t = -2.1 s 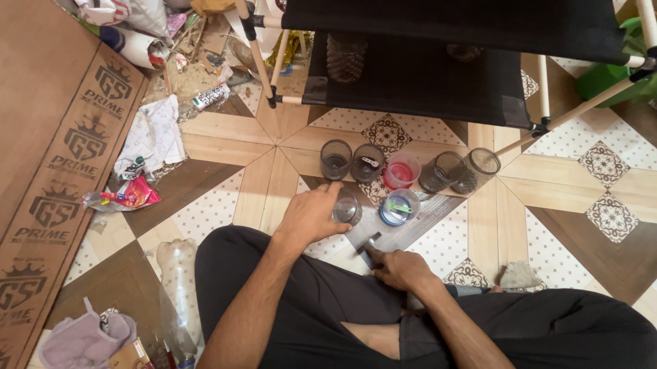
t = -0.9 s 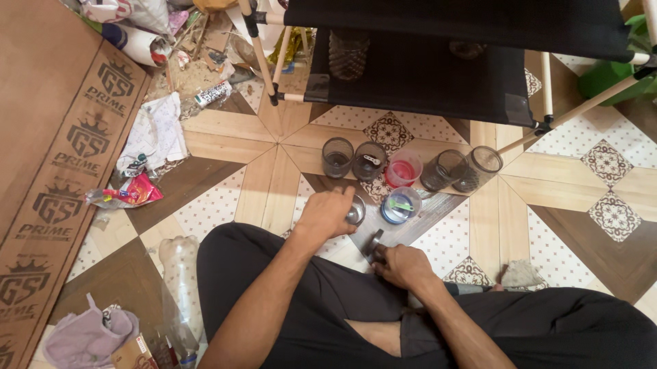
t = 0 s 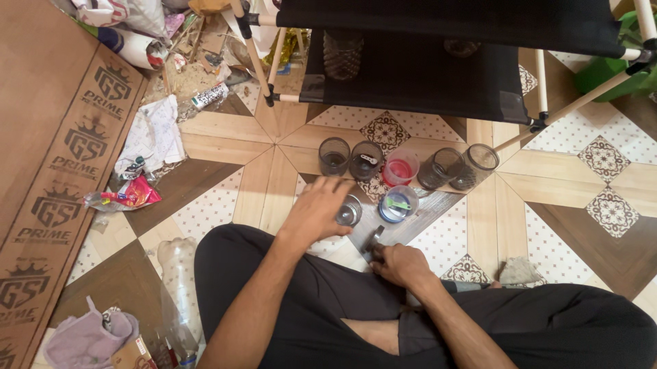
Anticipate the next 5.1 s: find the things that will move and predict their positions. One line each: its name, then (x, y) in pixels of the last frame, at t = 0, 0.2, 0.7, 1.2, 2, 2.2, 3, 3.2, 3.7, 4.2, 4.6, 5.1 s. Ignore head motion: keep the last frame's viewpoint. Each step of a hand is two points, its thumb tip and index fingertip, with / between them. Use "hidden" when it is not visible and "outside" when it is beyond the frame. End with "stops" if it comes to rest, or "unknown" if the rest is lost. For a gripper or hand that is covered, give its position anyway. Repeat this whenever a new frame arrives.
dark gray round lid: (373, 241) (373, 238) (376, 252) (375, 253) (374, 229) (366, 215) (357, 211) (355, 210) (347, 209) stops
left hand: (349, 234)/(352, 183) (363, 247)/(379, 204) (367, 238)/(381, 222) (364, 240)/(376, 225) (365, 242)/(378, 209) (360, 239)/(375, 193) (351, 236)/(364, 192) (349, 234)/(364, 185) (347, 230)/(362, 177) (340, 230)/(359, 184) stops
right hand: (374, 265)/(377, 252) (373, 266)/(375, 246) (373, 267)/(377, 251) (374, 264)/(380, 251) (376, 253)/(378, 221) (370, 248)/(374, 216) (364, 256)/(362, 224) (363, 256)/(360, 221) (362, 254)/(355, 216) (359, 251)/(353, 215) (359, 249)/(351, 215) (359, 246)/(351, 214)

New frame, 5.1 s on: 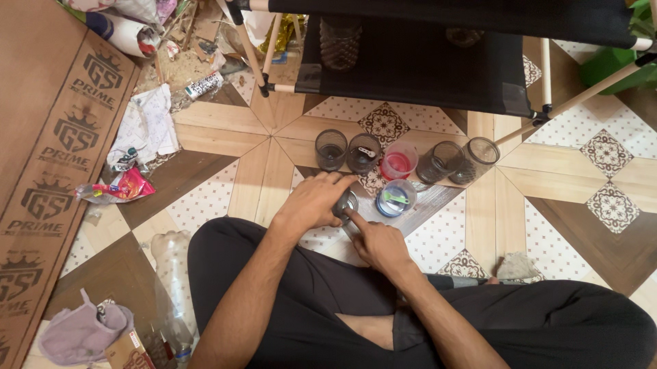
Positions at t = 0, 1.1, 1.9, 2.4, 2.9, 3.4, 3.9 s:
smoky textured jar: (345, 205) (347, 207) (350, 209) (353, 205) (359, 209) (367, 212) (369, 213)
dark gray round lid: (343, 204) (345, 206) (351, 205) (352, 201) (355, 203) (362, 207) hidden
left hand: (337, 227)/(355, 177) (345, 223)/(361, 179) (344, 230)/(362, 189) (343, 222)/(359, 189) (345, 218)/(362, 190) (353, 221)/(367, 194) (354, 219)/(366, 196)
right hand: (356, 240)/(348, 208) (351, 236)/(352, 208) (349, 250)/(349, 233) (360, 226)/(354, 216) (369, 217)/(369, 214) (372, 221)/(376, 201) (372, 219)/(372, 200)

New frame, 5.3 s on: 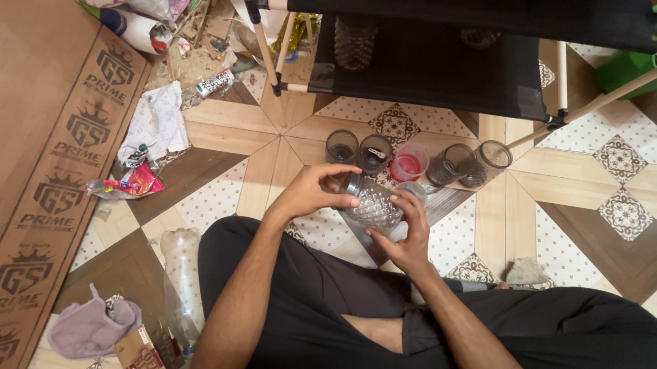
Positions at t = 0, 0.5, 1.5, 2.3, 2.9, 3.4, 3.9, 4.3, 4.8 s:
smoky textured jar: (374, 205) (371, 210) (380, 216) (384, 227) (389, 208) (384, 206) (393, 208) (398, 214) (405, 225)
dark gray round lid: (343, 184) (347, 191) (368, 192) (377, 212) (395, 200) (388, 198) (399, 201) (403, 208) (413, 225)
small off-white rag: (527, 272) (527, 272) (527, 272) (527, 272) (516, 274) (510, 276) (498, 205) (409, 233) (469, 207)
left hand: (355, 206)/(360, 174) (359, 218)/(366, 179) (387, 197)/(385, 182) (394, 223)/(397, 198) (408, 227)/(397, 177) (400, 223)/(389, 172) (408, 226)/(397, 177) (407, 228)/(404, 187) (407, 249)/(415, 201)
right hand: (369, 230)/(395, 195) (397, 210)/(377, 205) (362, 233)/(393, 195) (368, 248)/(377, 209) (464, 229)/(474, 227) (488, 261)/(509, 273) (496, 211)/(497, 204) (406, 235)/(412, 224) (458, 203)/(465, 199)

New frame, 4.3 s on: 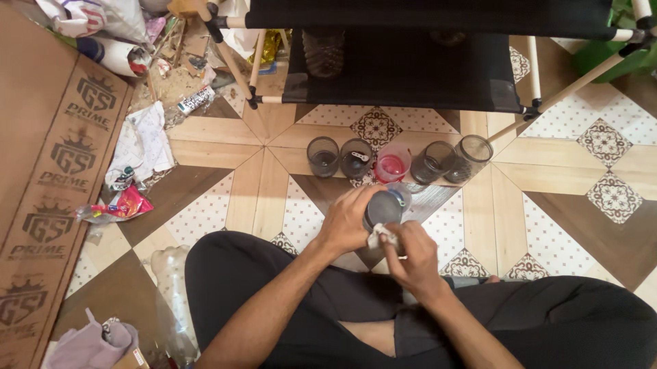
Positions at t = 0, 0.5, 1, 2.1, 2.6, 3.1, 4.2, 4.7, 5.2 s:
smoky textured jar: (380, 215) (388, 226) (374, 219) (359, 212) (363, 215) (364, 216) (350, 202) (371, 216) (386, 217)
dark gray round lid: (384, 209) (395, 225) (376, 209) (357, 184) (355, 192) (359, 193) (344, 178) (371, 190) (394, 207)
small off-white rag: (384, 237) (445, 205) (372, 233) (414, 207) (375, 223) (411, 212) (372, 241) (437, 255) hidden
left hand: (390, 229)/(384, 189) (392, 250)/(395, 202) (380, 228)/(376, 191) (355, 196)/(363, 177) (363, 189)/(360, 183) (373, 198)/(362, 179) (355, 188)/(342, 171) (382, 216)/(368, 175) (397, 236)/(387, 187)
right hand: (390, 236)/(393, 225) (440, 199)/(446, 195) (385, 246)/(375, 233) (420, 214)/(418, 197) (386, 237)/(375, 221) (411, 217)/(407, 207) (383, 246)/(373, 233) (438, 250)/(430, 242) (439, 236)/(439, 217)

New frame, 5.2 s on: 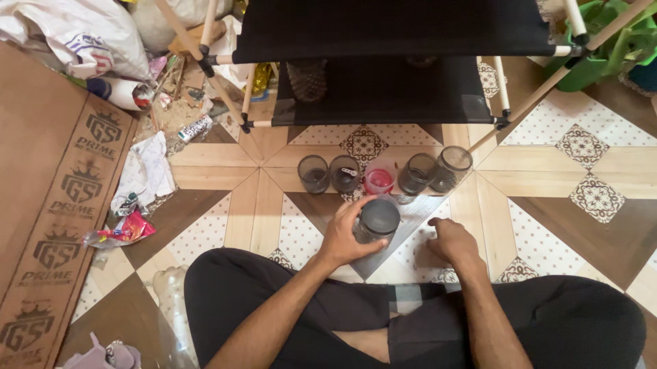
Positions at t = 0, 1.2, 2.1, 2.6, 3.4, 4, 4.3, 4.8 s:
smoky textured jar: (375, 225) (440, 81) (433, 80) stops
dark gray round lid: (380, 215) (444, 67) (441, 60) stops
translucent plastic container: (384, 212) (384, 212) (384, 212) (386, 213) (384, 218) (372, 221) (373, 226) (362, 212)
small green scoop: (383, 213) (383, 213) (383, 213) (386, 214) (378, 213) (366, 215) (366, 223) (373, 205)
left hand: (385, 243)/(374, 197) (457, 92)/(423, 54) (369, 214)/(357, 186) (373, 234)/(369, 207) (361, 199)/(376, 205) (363, 198)/(375, 201) (367, 204)/(377, 207) (347, 193)/(360, 198)
right hand: (432, 244)/(432, 226) (405, 233)/(411, 215) (416, 233)/(411, 224) (394, 241)/(407, 204) (380, 238)/(384, 196) (379, 225)/(379, 218) (381, 228)/(385, 227) (384, 216)/(386, 212)

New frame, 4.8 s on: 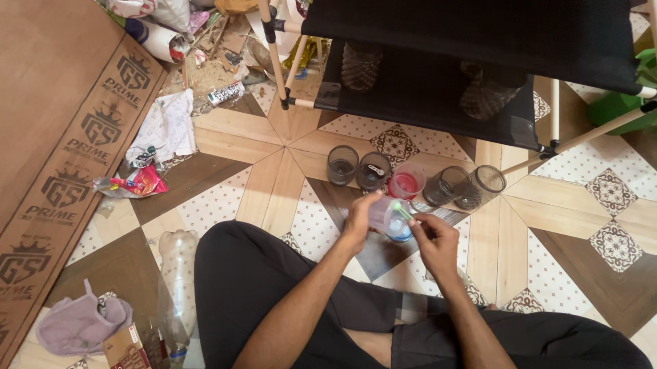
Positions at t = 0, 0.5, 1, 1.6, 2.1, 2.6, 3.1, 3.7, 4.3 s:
translucent plastic container: (388, 215) (374, 201) (391, 196) (394, 201) (398, 200) (390, 200) (409, 213) (399, 209) (403, 218)
small green scoop: (400, 210) (412, 204) (403, 222) (451, 212) (401, 228) (421, 226) (620, 362) (421, 233) (420, 237)
left hand: (377, 192)/(388, 201) (359, 183)/(372, 184) (396, 206)/(375, 186) (393, 202)/(386, 195) (386, 198)/(393, 194) (386, 201)/(394, 196) (407, 214)/(411, 206) (400, 215)/(402, 201) (415, 234)/(392, 208)
right hand: (410, 223)/(411, 219) (425, 222)/(423, 224) (414, 231)/(416, 238) (460, 229)/(453, 228) (423, 225)/(425, 219) (445, 230)/(450, 224) (522, 272)/(532, 250) (442, 233)/(452, 221) (429, 237)/(436, 224)

